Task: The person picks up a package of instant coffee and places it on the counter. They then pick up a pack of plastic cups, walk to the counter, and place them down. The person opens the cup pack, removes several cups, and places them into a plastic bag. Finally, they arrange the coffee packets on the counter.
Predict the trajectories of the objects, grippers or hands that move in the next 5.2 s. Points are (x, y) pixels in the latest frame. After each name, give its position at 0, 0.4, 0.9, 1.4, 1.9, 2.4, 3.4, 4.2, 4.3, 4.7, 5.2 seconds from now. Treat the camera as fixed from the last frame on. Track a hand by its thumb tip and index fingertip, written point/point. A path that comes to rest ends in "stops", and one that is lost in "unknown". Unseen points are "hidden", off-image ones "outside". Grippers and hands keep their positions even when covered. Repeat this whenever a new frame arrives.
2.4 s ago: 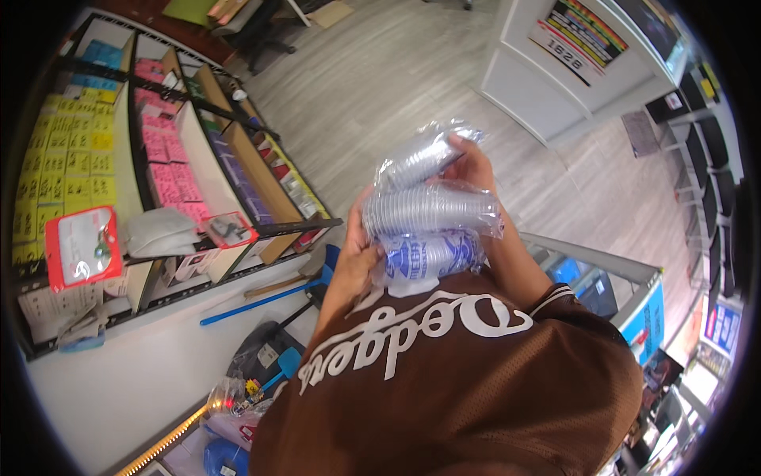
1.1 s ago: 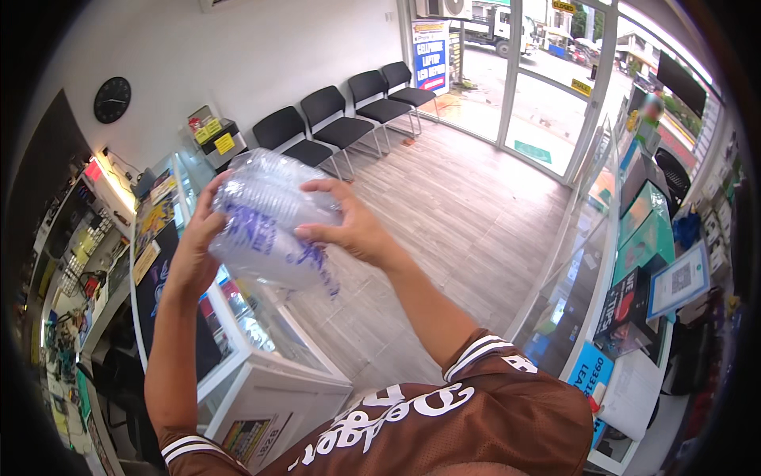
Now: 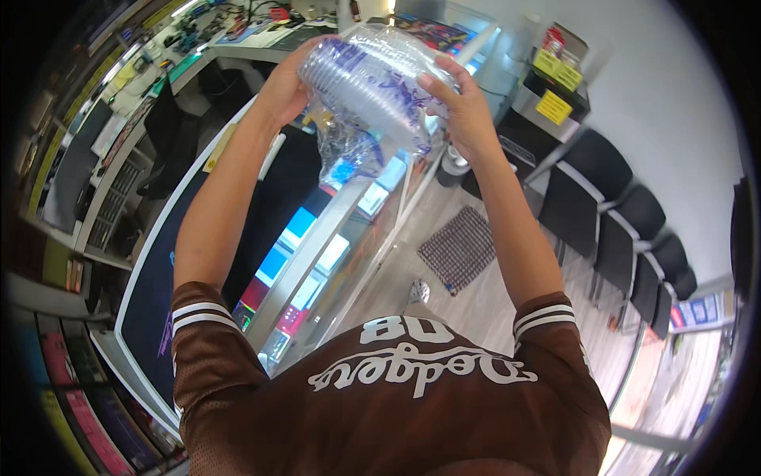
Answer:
blue-printed sleeve of plastic cups: (357, 101) (335, 101) (377, 78) (366, 70) (374, 68) stops
purple-printed plastic cup sleeve: (398, 57) (406, 42) (408, 17) outside (492, 12) (505, 52) (515, 95) (531, 71) (524, 70) (539, 38) (537, 47)
stack of clear plastic cups: hidden (403, 41) (408, 19) outside (495, 20) (492, 63) (505, 110) (525, 96) (519, 96) (549, 59) (536, 55)
left hand: (316, 53)/(343, 48) (287, 67)/(294, 75) outside/(387, 3) outside (514, 33)/(492, 21) (504, 75)/(481, 59) (510, 125)/(495, 115) (479, 128)/(481, 139) (478, 129)/(477, 139) (546, 54)/(530, 43) outside
right hand: (419, 93)/(430, 77) (427, 43)/(427, 39) (433, 22)/(429, 14) (443, 36)/(439, 29) (529, 22)/(497, 16) (530, 43)/(528, 40) (571, 41)/(565, 34) (567, 22)/(562, 21) (561, 18)/(559, 19) (540, 6)/(535, 4) (541, 72)/(525, 60)

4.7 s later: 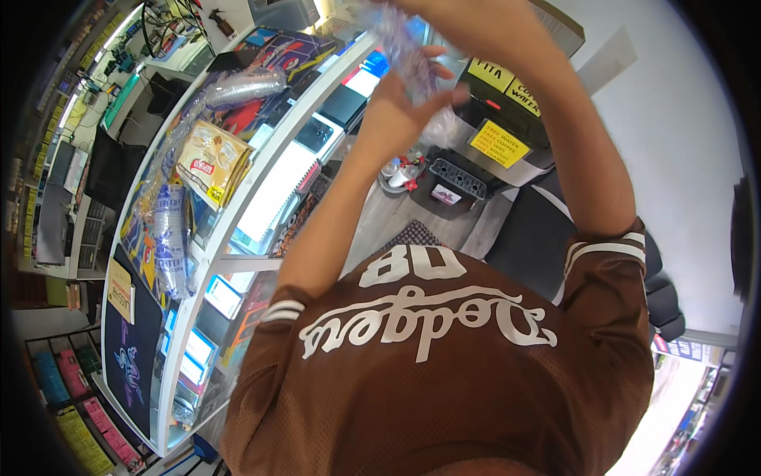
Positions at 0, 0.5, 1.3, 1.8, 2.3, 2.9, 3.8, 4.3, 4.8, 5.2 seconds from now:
purple-printed plastic cup sleeve: (410, 65) (406, 90) (428, 8) (402, 60) (432, 135) (423, 126) (366, 113) (370, 57) (405, 48) (426, 32)
stack of clear plastic cups: (435, 119) (401, 114) (436, 61) (426, 91) (436, 149) (423, 140) (379, 116) (397, 82) (417, 60) (432, 36)
left hand: (449, 91)/(426, 58) outside (454, 128)/(426, 79) (437, 126)/(408, 89) (452, 177)/(421, 127) (442, 166)/(414, 133) (319, 93)/(329, 90) (354, 37)/(353, 26) (381, 5)/(383, 2) outside
right hand: outside (415, 154)/(413, 100) (477, 85)/(436, 78) (459, 101)/(429, 100) (442, 148)/(428, 139) (439, 142)/(413, 137) (430, 127)/(420, 125) (439, 111)/(425, 113) (450, 90)/(430, 86) (454, 56)/(432, 48)

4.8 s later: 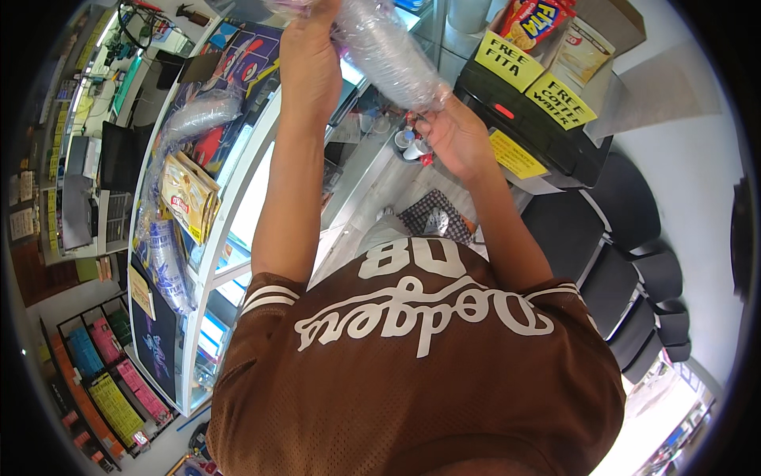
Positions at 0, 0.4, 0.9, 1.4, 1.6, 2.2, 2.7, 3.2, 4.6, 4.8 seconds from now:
purple-printed plastic cup sleeve: (375, 42) (398, 19) outside outside outside (336, 19) (348, 42) (310, 34) (388, 49) (184, 64)
stack of clear plastic cups: (392, 57) (415, 26) (389, 19) (411, 45) (395, 35) (427, 61) (446, 45) (455, 39) hidden outside
left hand: outside outside outside outside outside (283, 18)/outside outside outside outside outside
right hand: (448, 90)/(423, 81) (445, 50)/(417, 36) (409, 50)/(398, 33) (424, 56)/(405, 43) (423, 51)/(404, 40) (442, 49)/(411, 39) (462, 26)/(429, 14) (473, 37)/(441, 23) (437, 4)/(415, 5) outside

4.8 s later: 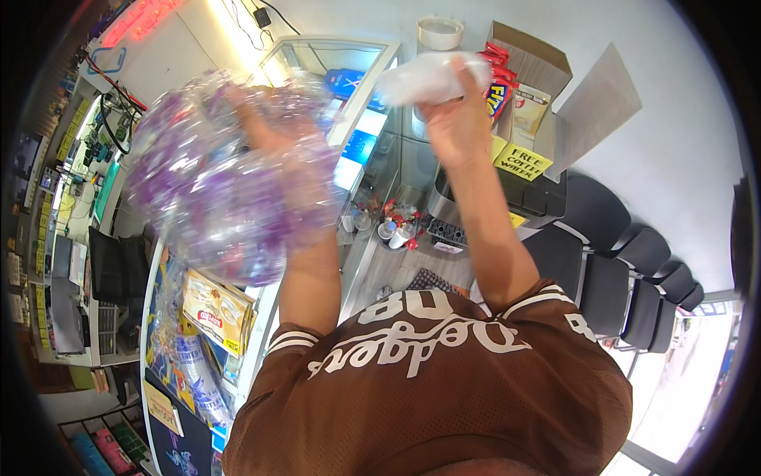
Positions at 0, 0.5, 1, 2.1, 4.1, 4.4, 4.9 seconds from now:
purple-printed plastic cup sleeve: (226, 178) (217, 213) (216, 208) (375, 274) (389, 248) (386, 251) (384, 259)
stack of clear plastic cups: (434, 79) (438, 17) (427, 76) hidden hidden hidden hidden
small dark trash bin: (397, 232) (397, 232) (397, 232) (397, 232) (386, 283) stops
translucent white trash bag: (397, 231) (397, 231) (397, 231) (397, 231) (384, 281) stops
left hand: (237, 107)/(250, 83) (225, 132)/(245, 118) (227, 129)/(248, 117) (384, 280)/(384, 271) (376, 276)/(380, 275) (375, 286)/(377, 284) (365, 277)/(370, 277)
right hand: (461, 60)/(455, 57) (427, 17)/outside (423, 27)/outside (392, 276)/(389, 265) (379, 272)/(386, 261) (380, 280)/(385, 266) (383, 282)/(382, 274)

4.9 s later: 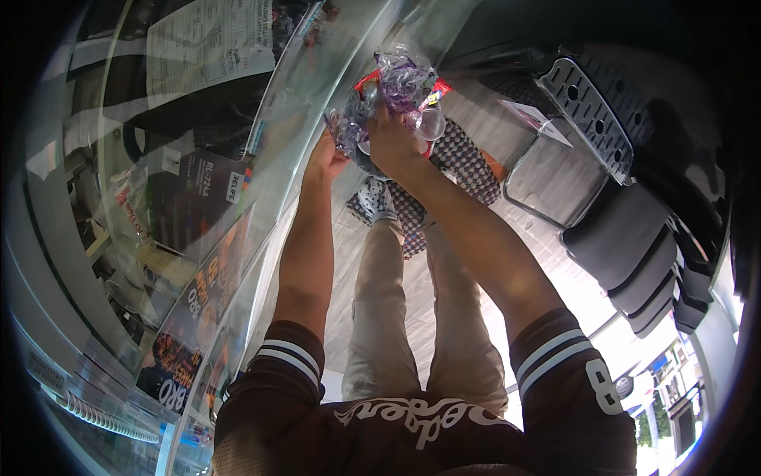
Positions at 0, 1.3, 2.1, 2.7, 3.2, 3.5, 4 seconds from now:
purple-printed plastic cup sleeve: (386, 95) (368, 124) (372, 182) (354, 141) (355, 163) (348, 183) (360, 186)
small dark trash bin: (375, 143) (397, 120) (387, 118) (377, 129) (385, 141) (385, 145) (396, 144)
translucent white trash bag: (375, 137) (398, 124) (392, 156) (370, 132) (370, 142) (364, 162) (377, 167)
left hand: (341, 120)/(351, 120) (376, 84)/(360, 105) (375, 138)/(357, 140) (337, 119)/(330, 122) (339, 140)/(335, 135) (334, 165)/(332, 157) (346, 158)/(341, 154)
right hand: (377, 142)/(376, 125) (388, 123)/(393, 117) (395, 108)/(389, 107) (419, 143)/(407, 141) (410, 125)/(400, 119) (398, 135)/(389, 134) (413, 156)/(407, 156)

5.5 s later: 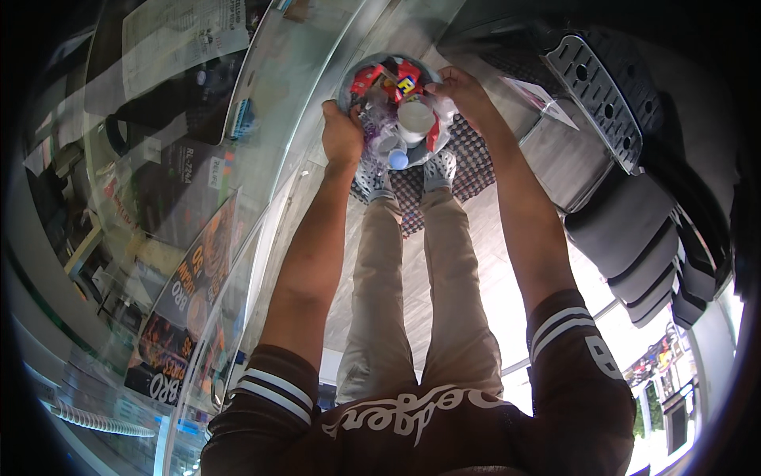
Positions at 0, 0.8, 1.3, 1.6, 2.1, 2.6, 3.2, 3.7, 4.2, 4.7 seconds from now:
purple-printed plastic cup sleeve: (376, 119) (371, 128) (376, 114) (385, 103) (416, 90) (417, 95) (415, 86) (413, 88) (412, 81) (421, 84)
translucent white trash bag: (396, 112) (399, 119) (405, 112) (401, 112) (419, 119) (415, 117) (412, 107) (401, 109) (420, 99) (413, 99)
left hand: (357, 107)/(337, 107) (343, 114)/(335, 113) (331, 125)/(328, 126) (335, 106)/(323, 111) (412, 55)/(411, 45) outside outside (388, 21)/(387, 10) (393, 173)/(371, 148) (368, 167)/(363, 146)
right hand: (428, 88)/(430, 83) (464, 105)/(463, 99) (474, 115)/(482, 107) (461, 124)/(461, 117) (462, 137)/(472, 135) (454, 139)/(464, 121) (439, 139)/(446, 129) (436, 123)/(439, 118) (473, 116)/(477, 120) (494, 115)/(487, 118)

